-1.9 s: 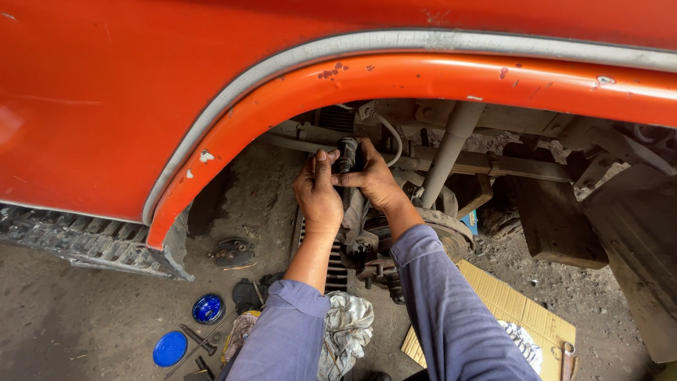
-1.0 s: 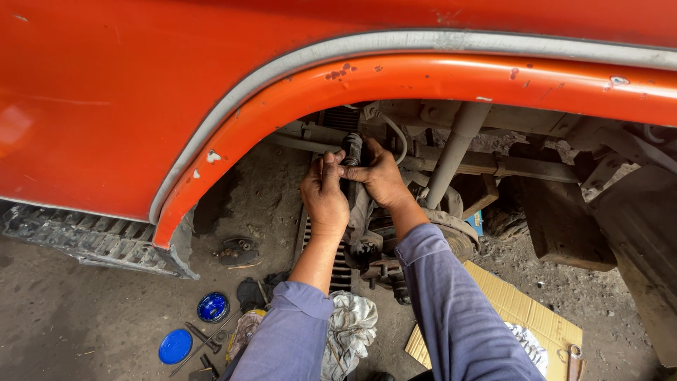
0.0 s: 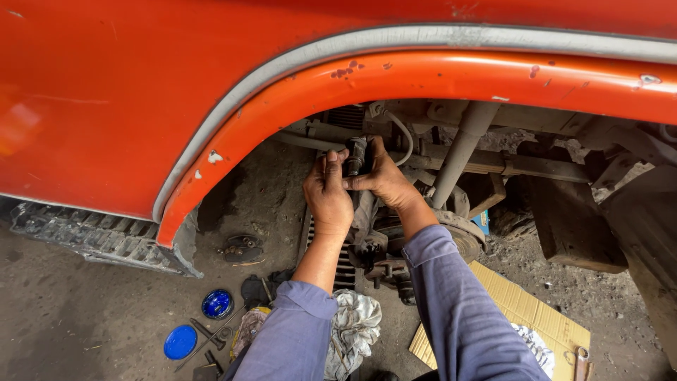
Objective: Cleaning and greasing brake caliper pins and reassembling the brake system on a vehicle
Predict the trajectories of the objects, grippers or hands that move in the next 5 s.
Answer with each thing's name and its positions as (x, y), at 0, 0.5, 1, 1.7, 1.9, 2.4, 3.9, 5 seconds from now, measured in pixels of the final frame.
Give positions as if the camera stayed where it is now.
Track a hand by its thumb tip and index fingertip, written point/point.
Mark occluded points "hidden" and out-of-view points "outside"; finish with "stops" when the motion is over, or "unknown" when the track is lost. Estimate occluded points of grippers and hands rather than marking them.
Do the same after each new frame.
metal caliper slide pin: (355, 162) (355, 167) (352, 173) hidden hidden hidden (361, 154) (354, 182)
brake caliper: (364, 204) (361, 205) (359, 205) (350, 210) (349, 211) (346, 209) (353, 206) (358, 206)
left hand: (335, 152)/(347, 152) (329, 152)/(345, 154) (323, 149)/(344, 151) (309, 146)/(330, 142) (313, 148)/(333, 143) (312, 151)/(339, 154) (353, 168)/(349, 168) (344, 171)/(348, 164)
right hand: (338, 185)/(354, 146) (346, 195)/(357, 145) (366, 180)/(366, 179) (344, 178)/(347, 186) (344, 182)/(346, 187) (345, 206)/(348, 200) (349, 149)/(354, 157) (349, 183)/(359, 192)

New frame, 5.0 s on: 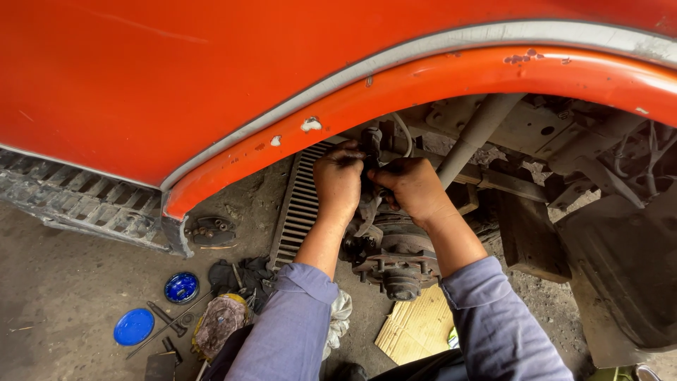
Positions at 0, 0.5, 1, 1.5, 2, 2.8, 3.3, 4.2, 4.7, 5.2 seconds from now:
brake caliper: (369, 196) (370, 197) (369, 192) (367, 194) (366, 193) (365, 191) (363, 191) (362, 191) (362, 188) (367, 181)
right hand: (370, 172)/(378, 182) (355, 175)/(367, 166) (359, 197)/(369, 173) (369, 198)/(373, 190) (371, 197)/(372, 188) (371, 192)/(371, 181) (371, 190)/(370, 187) (375, 185)/(374, 181) (370, 189)/(370, 181) (371, 190)/(370, 181)

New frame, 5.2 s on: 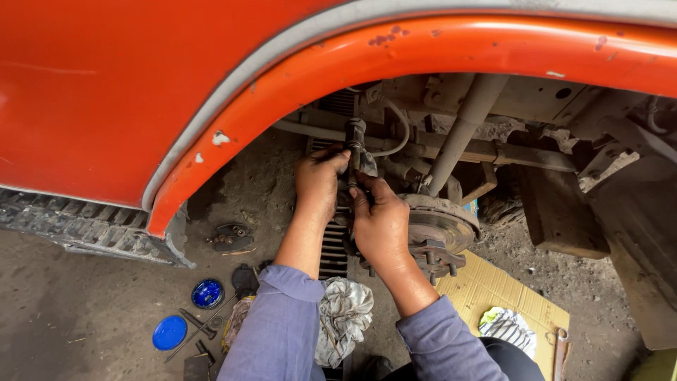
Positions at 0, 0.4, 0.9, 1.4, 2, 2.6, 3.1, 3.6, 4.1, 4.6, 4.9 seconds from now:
metal caliper slide pin: (354, 166) (353, 163) (352, 165) (348, 168) (336, 160) (303, 167) (276, 194) (245, 237) (191, 313) (124, 334) (143, 329)
brake caliper: (360, 175) (359, 173) (361, 173) (360, 175) (356, 187) (337, 190) (314, 211) (330, 229) (355, 216) (359, 222) (359, 222)
left hand: (355, 149)/(352, 155) (350, 149)/(346, 151) (356, 151)/(349, 152) (361, 159)/(351, 159) (340, 150)/(341, 157) (303, 157)/(306, 157) (275, 186)/(279, 188) (275, 222)/(267, 228) (194, 331)/(192, 343) (133, 352)/(128, 363) (144, 350)/(143, 353)
right hand: (358, 184)/(357, 175) (354, 185)/(356, 178) (350, 190)/(353, 183) (346, 190)/(352, 188) (391, 175)/(406, 158) (312, 163)/(326, 141) (289, 189)/(303, 184) (302, 218)/(313, 206) (315, 217)/(324, 213) (267, 295)/(264, 294) (249, 328)/(251, 325)

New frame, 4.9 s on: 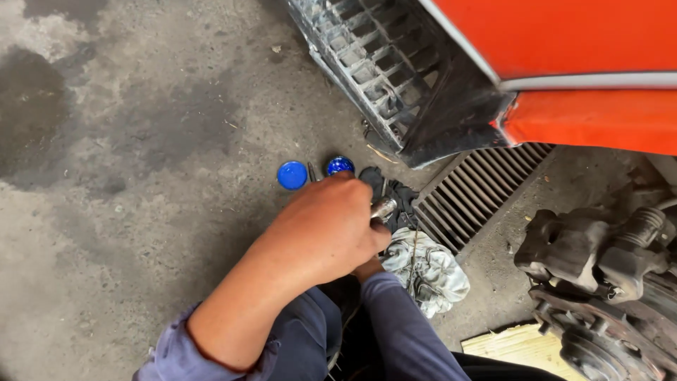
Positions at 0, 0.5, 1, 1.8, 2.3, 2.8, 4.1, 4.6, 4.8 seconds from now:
metal caliper slide pin: (382, 208) (402, 218) (476, 265) outside hidden hidden outside outside (543, 370)
dirty round rag with yellow trim: (370, 224) (386, 227) (527, 332) (617, 372) outside outside outside outside outside
left hand: (381, 234)/(360, 226) (400, 243)/(373, 231) (478, 284)/(459, 276) outside outside/(581, 352) outside/(540, 380) outside outside outside/(498, 349)
right hand: (363, 230)/(364, 228) (395, 215)/(402, 209) (586, 298)/(552, 283) (631, 368)/(624, 339) outside/(648, 366) outside/(641, 347) outside outside outside

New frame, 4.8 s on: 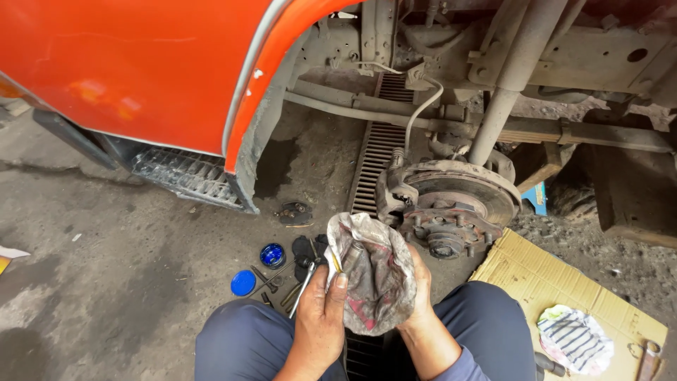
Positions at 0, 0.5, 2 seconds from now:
dirty round rag with yellow trim: (371, 273) (296, 350) outside
left hand: (341, 281)/(330, 271) (289, 369)/outside outside
right hand: (393, 238)/(357, 225) (305, 313)/(303, 317) outside

